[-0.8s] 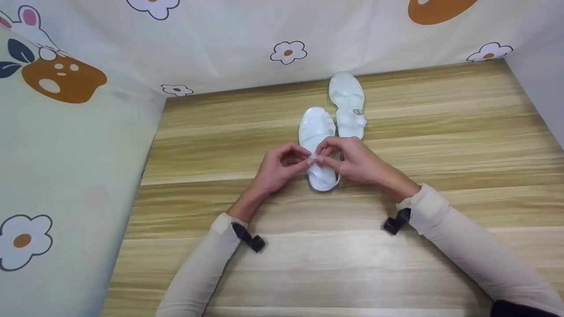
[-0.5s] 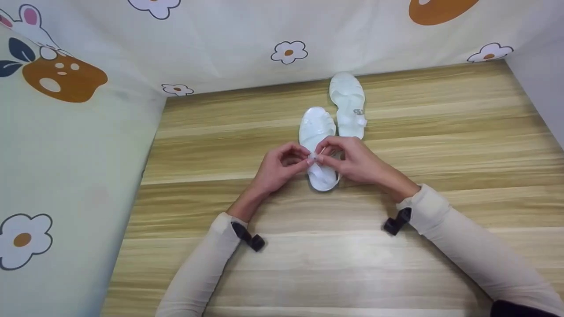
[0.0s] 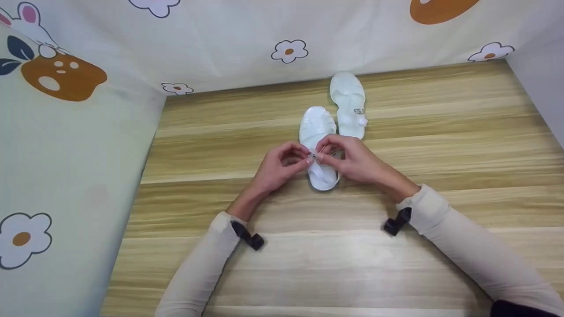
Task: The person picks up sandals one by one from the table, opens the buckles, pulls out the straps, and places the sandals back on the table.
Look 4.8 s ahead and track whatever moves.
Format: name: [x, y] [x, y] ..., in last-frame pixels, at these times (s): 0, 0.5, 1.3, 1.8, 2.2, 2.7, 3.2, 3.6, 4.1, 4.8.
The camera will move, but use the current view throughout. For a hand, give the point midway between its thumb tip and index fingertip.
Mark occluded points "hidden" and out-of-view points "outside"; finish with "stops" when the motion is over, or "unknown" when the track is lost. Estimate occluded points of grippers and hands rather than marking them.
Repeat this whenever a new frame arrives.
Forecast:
right hand: [313, 159] [314, 157] [315, 159] [313, 158] [312, 159] [314, 162] [312, 160] [313, 159] [315, 158] [319, 145]

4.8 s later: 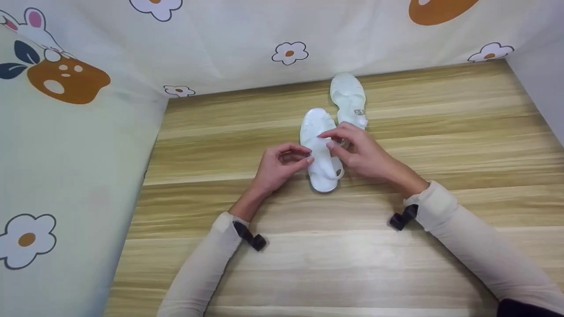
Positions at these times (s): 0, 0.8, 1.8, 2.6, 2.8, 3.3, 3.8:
white buckled sandal: [320, 150] [320, 150] [321, 149] [320, 146] [319, 141] [316, 128] [311, 115]
left hand: [307, 159] [307, 156] [306, 156] [309, 154] [307, 152] [304, 141] [301, 129]
right hand: [320, 146] [342, 140] [329, 158] [327, 156] [327, 153] [321, 139] [317, 124]

